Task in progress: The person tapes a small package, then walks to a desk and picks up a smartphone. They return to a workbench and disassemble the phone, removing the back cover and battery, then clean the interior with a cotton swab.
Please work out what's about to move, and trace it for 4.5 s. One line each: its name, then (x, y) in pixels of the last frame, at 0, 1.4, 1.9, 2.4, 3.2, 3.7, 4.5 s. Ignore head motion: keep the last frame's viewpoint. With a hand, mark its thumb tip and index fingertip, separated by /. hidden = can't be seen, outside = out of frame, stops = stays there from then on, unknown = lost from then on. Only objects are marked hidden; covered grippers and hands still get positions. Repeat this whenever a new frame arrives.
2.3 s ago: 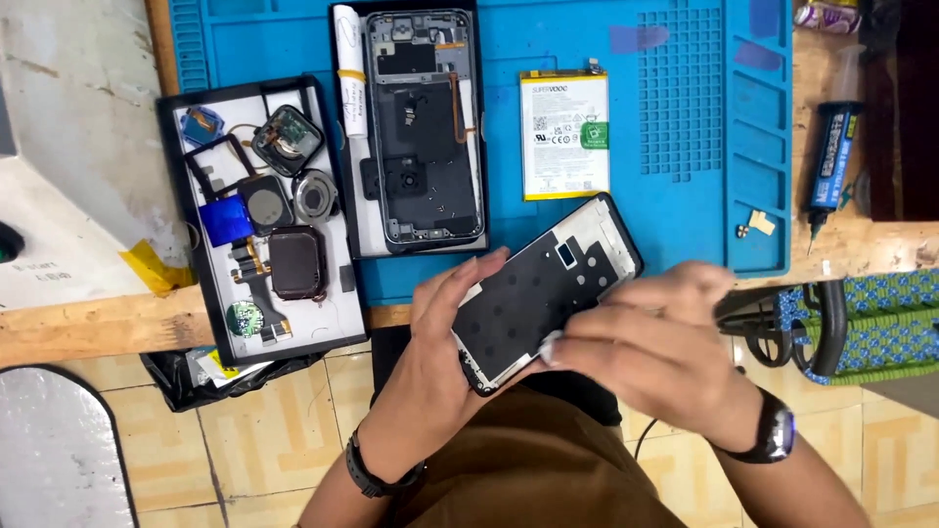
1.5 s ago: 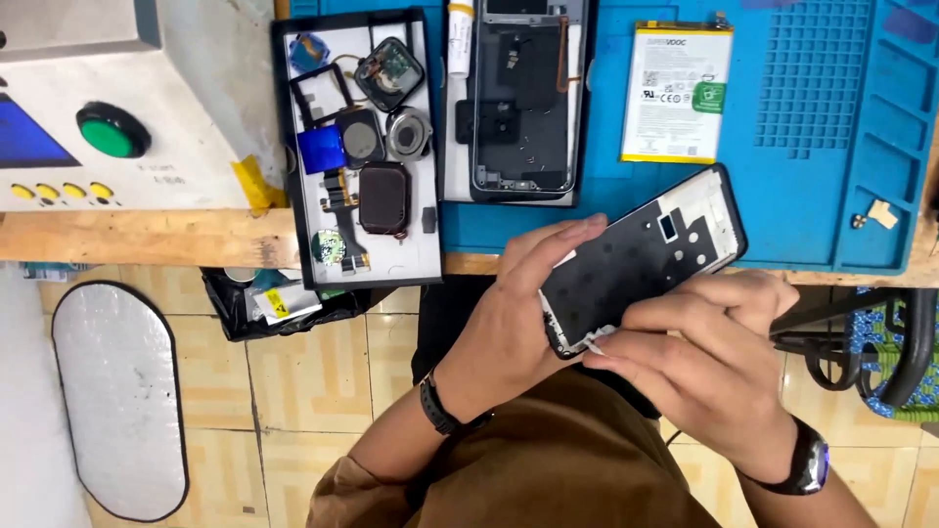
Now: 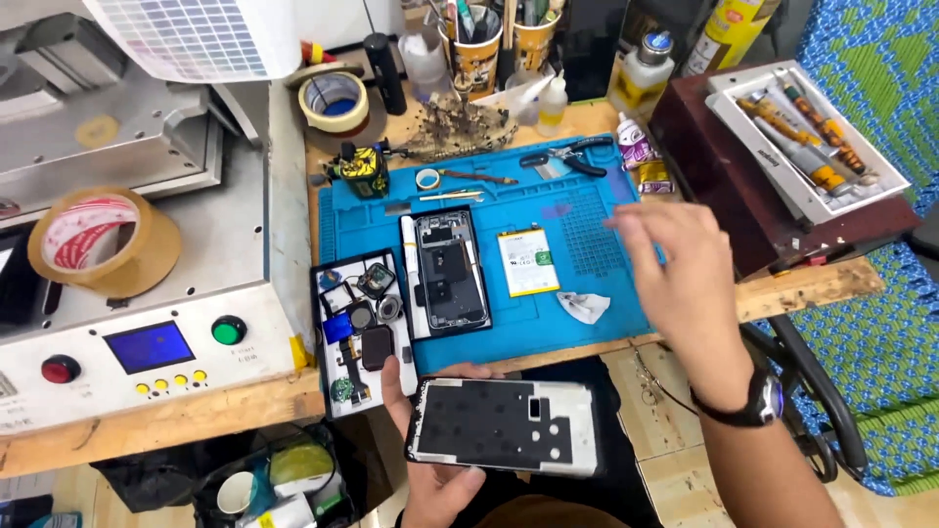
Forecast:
smartphone mid-frame with circuit board: (502, 425) (513, 421) (517, 459) (518, 500) outside outside outside
thin scraping tool with orange band: hidden hidden hidden (606, 333) (581, 387) (579, 388) (630, 400)
left hand: (482, 455)/(393, 353) (474, 394)/(508, 355) (476, 411)/(527, 363) (485, 440)/(563, 439) (478, 475)/(530, 485) (487, 487)/(542, 510) (484, 480)/(535, 504)

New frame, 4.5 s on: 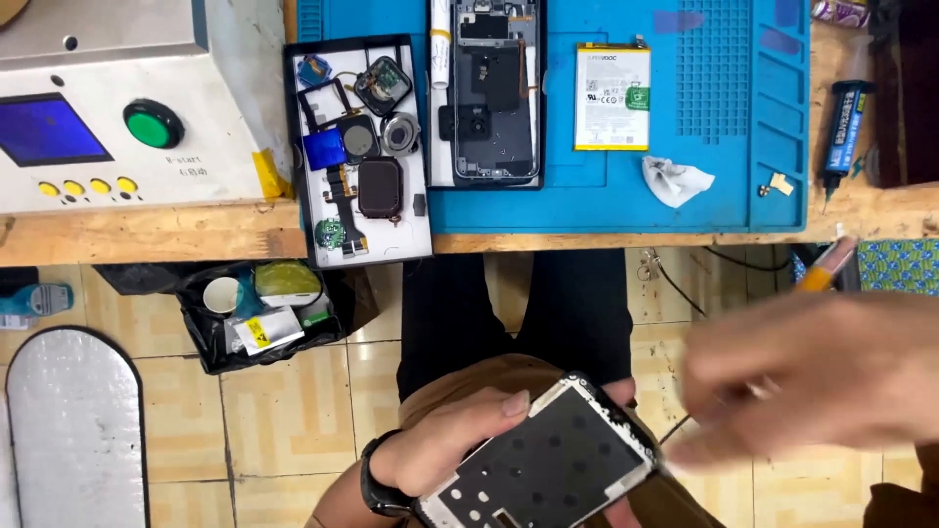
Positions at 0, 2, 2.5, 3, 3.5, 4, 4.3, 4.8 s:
smartphone mid-frame with circuit board: (543, 466) (508, 357) (507, 375) (468, 360) (455, 354) (461, 337) (486, 335) (487, 327)
small black phone component: hidden hidden hidden hidden hidden (529, 72) (507, 212) (501, 261)
left hand: (528, 385)/(585, 421) (515, 407)/(542, 321) (513, 370)/(513, 313) (464, 352)/(444, 288) (449, 352)/(424, 287) (448, 334)/(432, 279) (476, 331)/(456, 278) (479, 325)/(457, 273)

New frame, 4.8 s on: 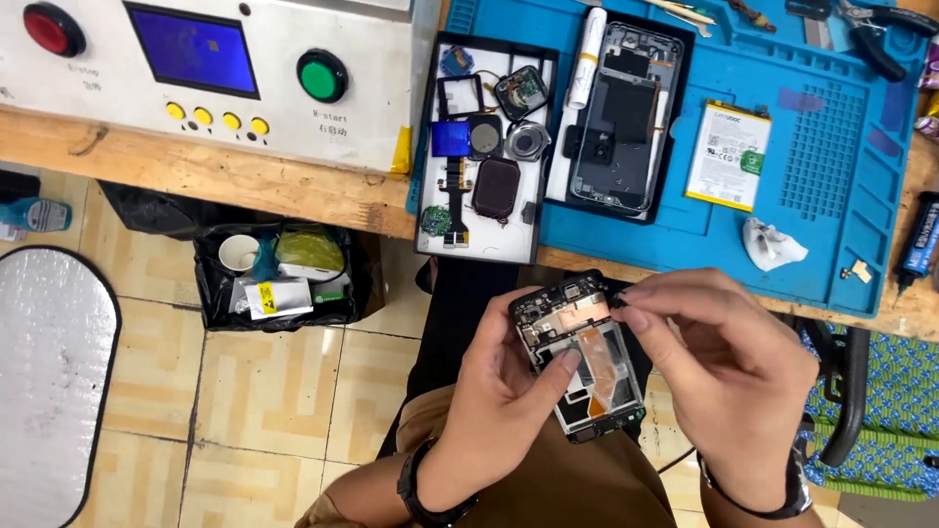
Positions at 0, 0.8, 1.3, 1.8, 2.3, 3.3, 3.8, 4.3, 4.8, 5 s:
smartphone mid-frame with circuit board: (578, 356) (566, 365) (565, 368) (579, 379) (567, 377) (575, 370) (578, 372) (582, 373) (592, 377) (591, 377)
left hand: (573, 353)/(552, 298) (570, 362)/(557, 302) (566, 364)/(554, 300) (573, 378)/(573, 324) (588, 365)/(594, 339) (594, 365)/(593, 362) stops
right hand: (626, 310)/(636, 295) (572, 330)/(578, 318) (568, 347)/(550, 313) (607, 333)/(597, 294) (608, 346)/(603, 321) (618, 356)/(627, 334) (611, 358)/(621, 338) (618, 367)/(627, 340) (623, 367)/(628, 332) (633, 370)/(629, 337)

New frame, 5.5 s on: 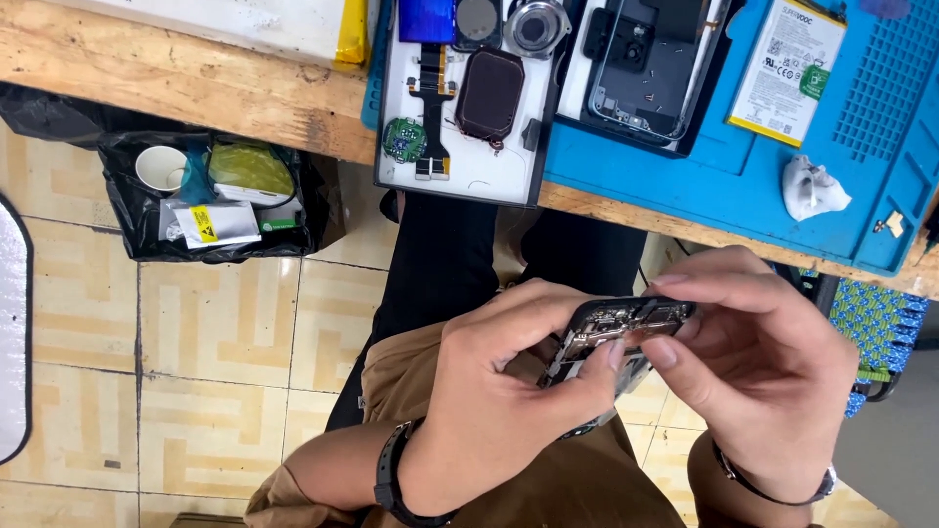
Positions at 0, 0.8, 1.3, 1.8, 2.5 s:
left hand: (612, 351)/(622, 326) (629, 358)/(635, 343) (638, 369)/(646, 351) (647, 364)/(645, 348) (627, 352)/(630, 333)
right hand: (646, 336)/(666, 284) (637, 356)/(652, 324) (664, 361)/(663, 335) (662, 355)/(665, 332) (658, 344)/(655, 307)

